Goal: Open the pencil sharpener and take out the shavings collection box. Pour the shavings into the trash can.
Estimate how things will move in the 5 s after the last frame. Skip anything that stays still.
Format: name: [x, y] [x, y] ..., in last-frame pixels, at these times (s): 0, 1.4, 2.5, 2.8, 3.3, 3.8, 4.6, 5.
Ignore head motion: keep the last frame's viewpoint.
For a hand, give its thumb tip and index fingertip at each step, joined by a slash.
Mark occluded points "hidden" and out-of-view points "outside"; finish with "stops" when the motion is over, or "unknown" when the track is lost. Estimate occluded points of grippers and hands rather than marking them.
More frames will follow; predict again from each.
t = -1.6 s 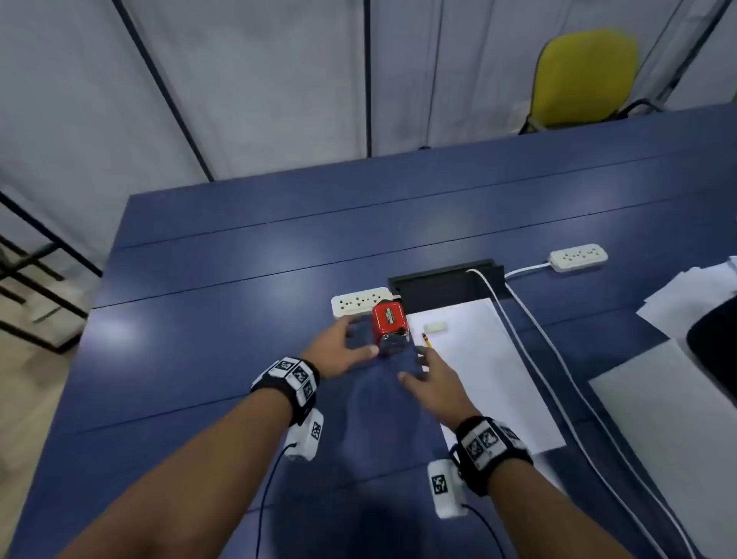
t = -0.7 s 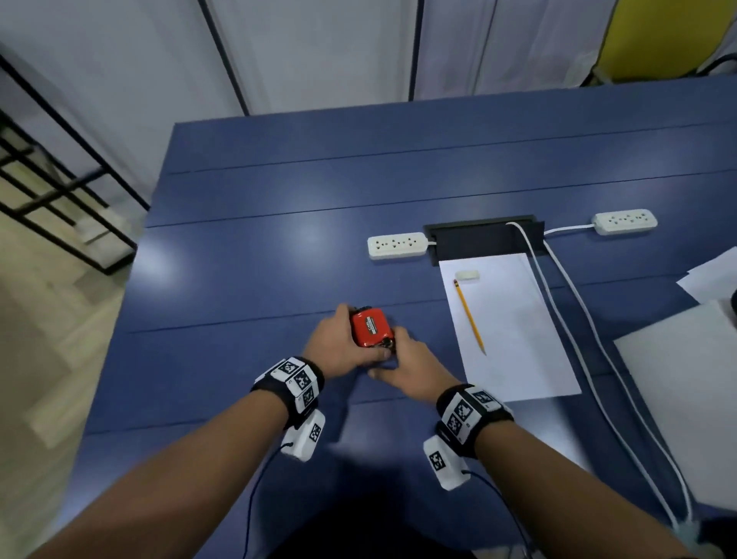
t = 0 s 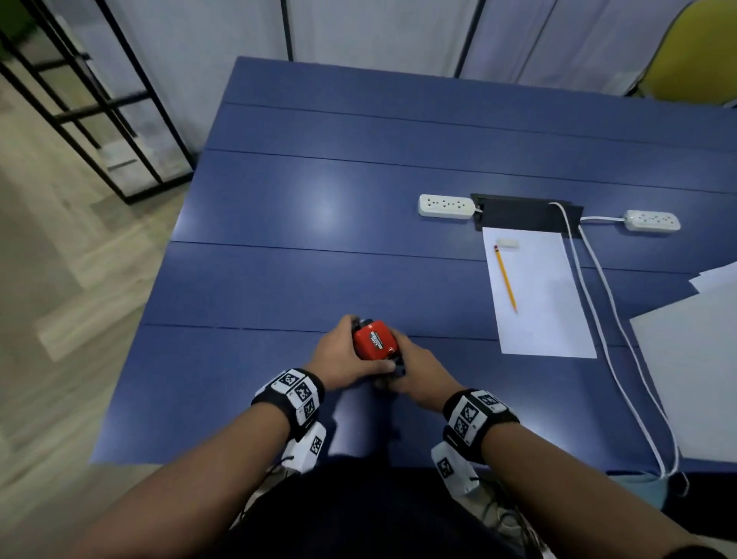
red pencil sharpener: [375, 342] [383, 362] [385, 352] [384, 344] [386, 330] stops
clear plastic shavings box: hidden [404, 376] [426, 399] [423, 403] [422, 402] [422, 402] [386, 400] [390, 398]
left hand: [395, 368]/[362, 322] [372, 384]/[389, 341] [378, 378]/[392, 336] [369, 346]/[409, 327] [392, 357]/[383, 310] [370, 354]/[361, 286] [361, 428]/[363, 371] [374, 421]/[372, 370]
right hand: [376, 384]/[381, 326] [395, 395]/[414, 374] [424, 417]/[431, 391] [419, 420]/[426, 389] [429, 429]/[441, 381] [431, 428]/[440, 384] [402, 421]/[402, 382] [402, 419]/[402, 382]

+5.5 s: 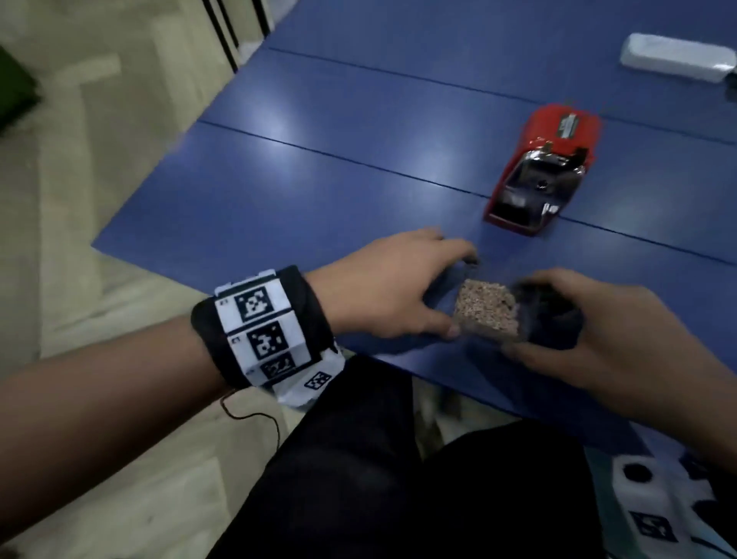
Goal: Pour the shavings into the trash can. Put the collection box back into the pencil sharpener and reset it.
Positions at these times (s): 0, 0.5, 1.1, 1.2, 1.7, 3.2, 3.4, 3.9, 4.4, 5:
clear plastic shavings box: [489, 308] [223, 389] [240, 364] [250, 356] [274, 339] [283, 357] [297, 358] [285, 341] [280, 348] [242, 348]
left hand: [459, 333]/[466, 265] [199, 423]/[221, 344] [215, 381]/[230, 330] [224, 372]/[233, 330] [254, 380]/[253, 379] [269, 395]/[264, 389] [269, 394]/[263, 385] [264, 395]/[257, 378] [265, 392]/[256, 374] [233, 371]/[239, 321]
right hand: [504, 359]/[512, 297] [252, 393]/[259, 366] [256, 360]/[267, 362] [254, 354]/[273, 352] [276, 356]/[294, 333] [296, 361]/[296, 350] [299, 358]/[315, 351] [294, 357]/[295, 340] [289, 360]/[292, 345] [240, 330]/[253, 347]

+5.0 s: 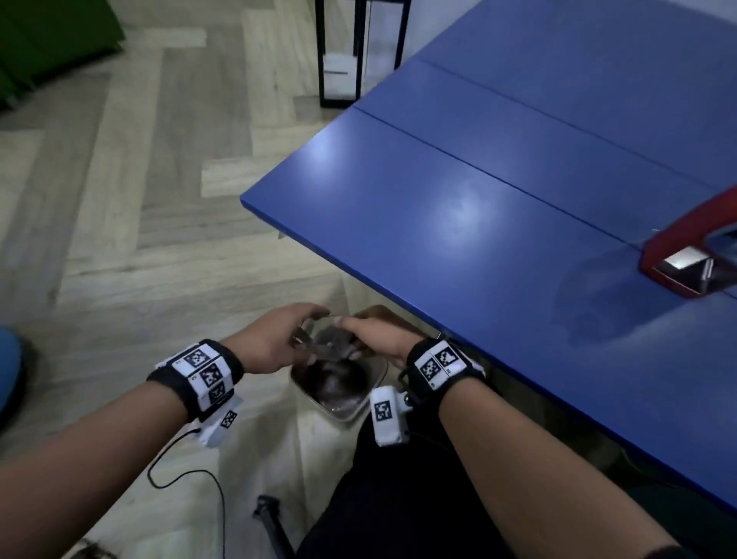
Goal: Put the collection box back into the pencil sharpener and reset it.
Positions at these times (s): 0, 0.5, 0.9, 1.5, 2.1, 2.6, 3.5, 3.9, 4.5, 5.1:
red pencil sharpener: [697, 251] [697, 251] [697, 251] [713, 234] outside [720, 314] [691, 315] [695, 316] [691, 317] [724, 324]
clear plastic shavings box: [326, 339] [372, 362] [641, 383] outside outside outside outside outside [721, 382] [711, 378]
left hand: [313, 360]/[327, 311] [349, 402]/[383, 340] outside [692, 266]/[728, 207] outside outside [665, 315]/outside [668, 317]/outside [664, 317]/outside [688, 400]/outside
right hand: [331, 319]/[332, 341] [373, 404]/[383, 327] [649, 433]/[669, 351] outside outside outside outside [727, 418]/outside outside [733, 416]/outside

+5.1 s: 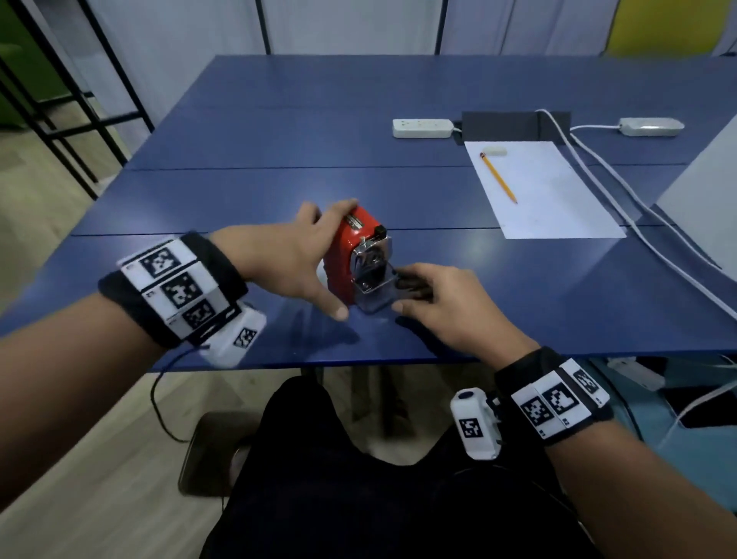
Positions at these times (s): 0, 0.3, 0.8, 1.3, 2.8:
red pencil sharpener: [357, 257] [358, 251] [358, 249] [358, 247] [435, 147]
clear plastic shavings box: [379, 290] [369, 288] [373, 287] [365, 281] [442, 173]
left hand: [344, 316]/[356, 202] [357, 317]/[351, 201] [352, 309]/[355, 201] [348, 302]/[338, 237] [315, 334]/[305, 283]
right hand: [397, 306]/[396, 272] [380, 301]/[387, 266] [374, 298]/[388, 270] [370, 304]/[373, 229] [422, 163]/[455, 140]

